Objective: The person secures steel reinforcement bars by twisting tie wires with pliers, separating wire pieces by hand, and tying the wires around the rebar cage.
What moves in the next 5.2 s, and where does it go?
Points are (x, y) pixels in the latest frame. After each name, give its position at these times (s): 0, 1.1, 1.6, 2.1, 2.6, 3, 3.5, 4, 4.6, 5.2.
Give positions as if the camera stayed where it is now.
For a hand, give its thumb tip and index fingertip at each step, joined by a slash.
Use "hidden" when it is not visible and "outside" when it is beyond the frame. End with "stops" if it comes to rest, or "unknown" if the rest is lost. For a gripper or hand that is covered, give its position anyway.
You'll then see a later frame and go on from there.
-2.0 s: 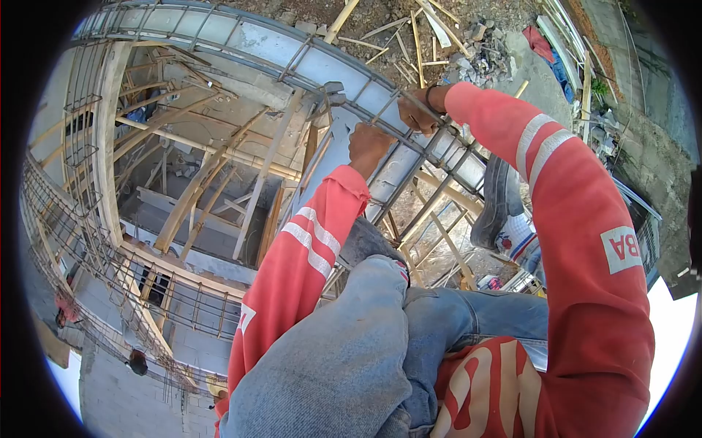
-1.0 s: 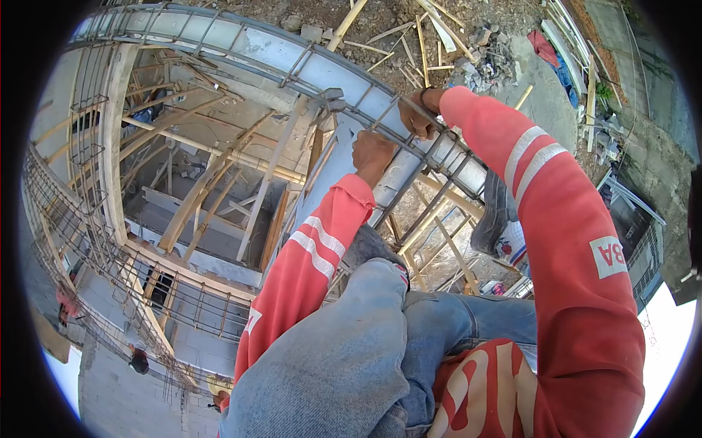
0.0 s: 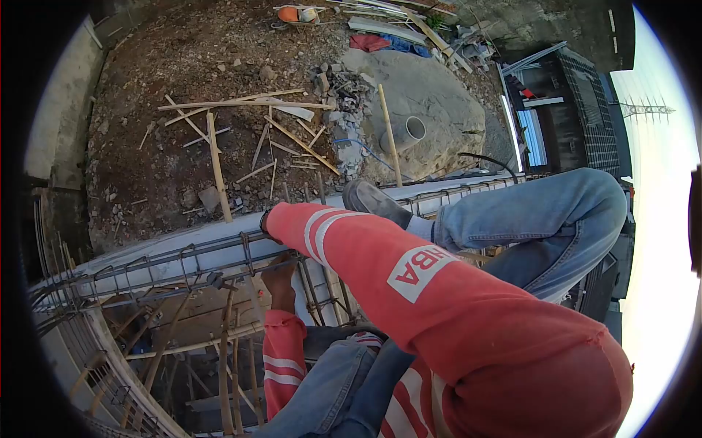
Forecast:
metal tie-wire pliers: (217, 283) (217, 283) (217, 283) (217, 283) (217, 283) (217, 283) (202, 281) (224, 161) (266, 188) (287, 217)
left hand: (290, 258)/(288, 254) (289, 250)/(285, 247) (295, 242)/(277, 240) (297, 244)/(276, 241) (296, 245)/(277, 245) (292, 248)/(287, 242) (285, 251)/(286, 245) (289, 255)/(291, 245) (296, 250)/(295, 248) (296, 248)/(292, 246)
right hand: (288, 244)/(281, 241) (302, 237)/(298, 233) (299, 241)/(295, 237) (300, 235)/(294, 233) (296, 243)/(290, 235) (235, 210)/(232, 207) (201, 297)/(195, 277) (186, 176)/(192, 176) (276, 183)/(272, 181) (291, 196)/(289, 199)

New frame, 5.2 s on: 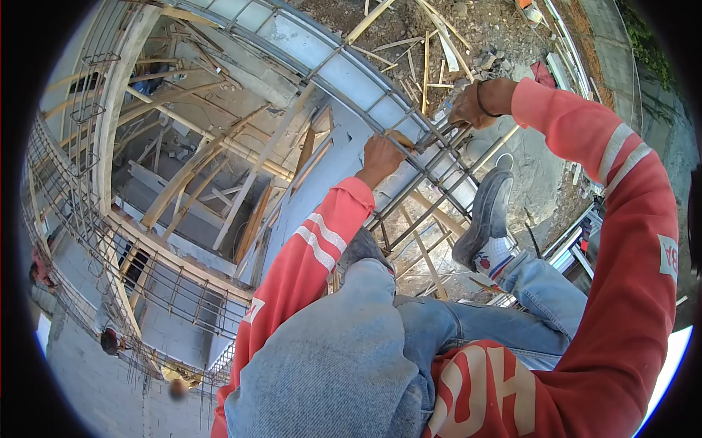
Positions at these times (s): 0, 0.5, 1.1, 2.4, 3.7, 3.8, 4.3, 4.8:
metal tie-wire pliers: (443, 130) (437, 131) (440, 126) (429, 127) (439, 131) (439, 130) (436, 130) (430, 129)
left hand: (412, 154)/(409, 149) (412, 153)/(408, 149) (408, 152)/(405, 147) (413, 155)/(408, 150) (321, 36)/(294, 12) (332, 15)/outside (333, 23)/(321, 14) (334, 24)/(325, 14)
right hand: (470, 125)/(462, 123) (483, 124)/(463, 122) (468, 110)/(459, 112) (468, 111)/(432, 100) (476, 136)/(480, 127) (493, 134)/(483, 120) (472, 116)/(477, 118) (466, 112)/(457, 104)

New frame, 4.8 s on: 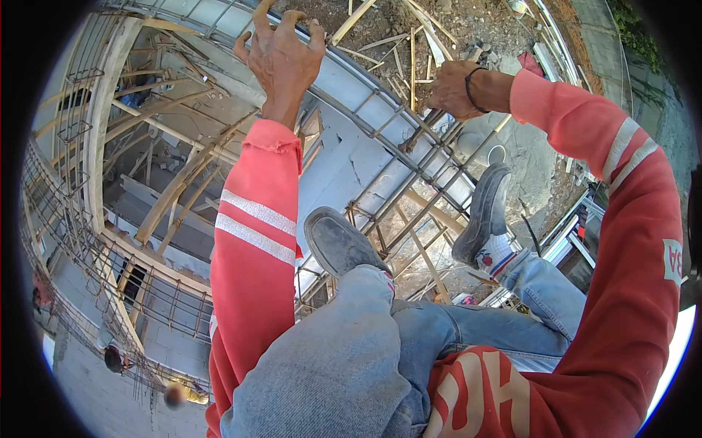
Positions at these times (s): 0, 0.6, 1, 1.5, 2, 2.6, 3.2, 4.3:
right hand: (458, 107)/(449, 99) (479, 124)/(442, 93) (463, 112)/(466, 104) (453, 108)/(447, 100) (457, 117)/(446, 105) (462, 122)/(428, 105) (434, 94)/(417, 81) (451, 117)/(461, 107)

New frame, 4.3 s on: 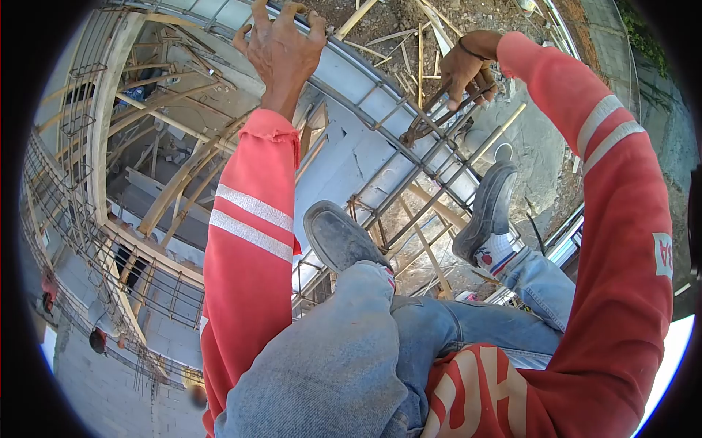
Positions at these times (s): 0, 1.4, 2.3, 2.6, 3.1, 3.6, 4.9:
right hand: (455, 111)/(466, 102) (447, 83)/(438, 80) (483, 121)/(472, 96) (438, 99)/(417, 77) (425, 94)/(424, 89) (464, 121)/(469, 102) (456, 102)/(455, 88)

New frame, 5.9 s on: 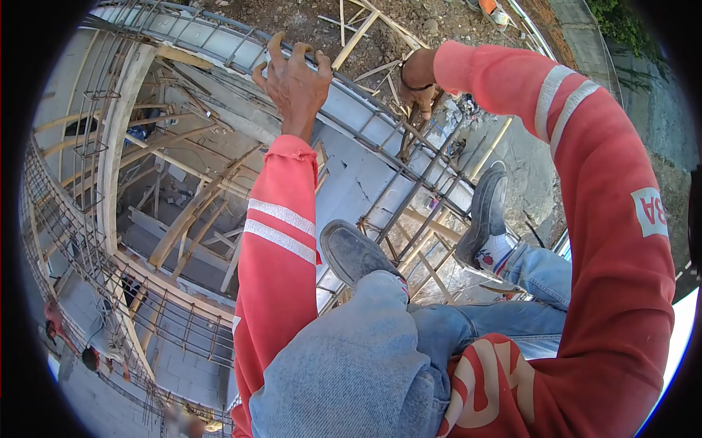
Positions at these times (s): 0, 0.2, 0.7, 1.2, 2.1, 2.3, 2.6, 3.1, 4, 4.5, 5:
right hand: (429, 125)/(427, 108) (425, 125)/(423, 106) (445, 131)/(446, 114) (431, 121)/(406, 105) (460, 128)/(462, 113) (460, 135)/(462, 121) (433, 118)/(430, 110) (436, 112)/(433, 108) (431, 106)/(426, 105) (419, 108)/(397, 111) (425, 111)/(394, 107)

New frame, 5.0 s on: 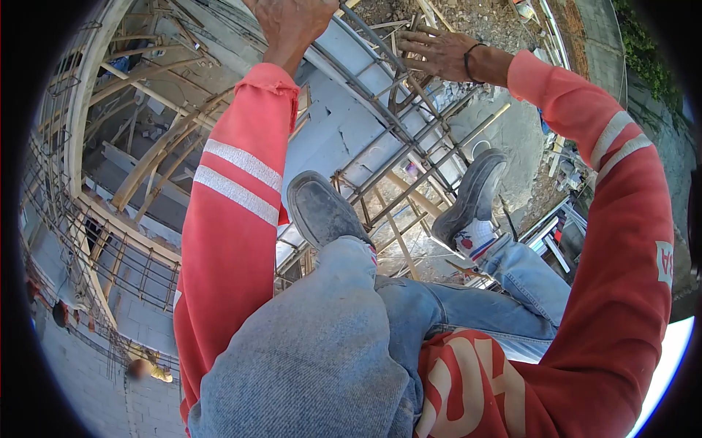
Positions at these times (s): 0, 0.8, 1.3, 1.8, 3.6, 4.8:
metal tie-wire pliers: (403, 93) (400, 78) (404, 83) (405, 95) (408, 94) (419, 101)
right hand: (435, 71)/(400, 59) (430, 69)/(401, 61) (430, 72)/(410, 63) (425, 73)/(410, 61) (431, 65)/(410, 63) (442, 84)/(443, 64)

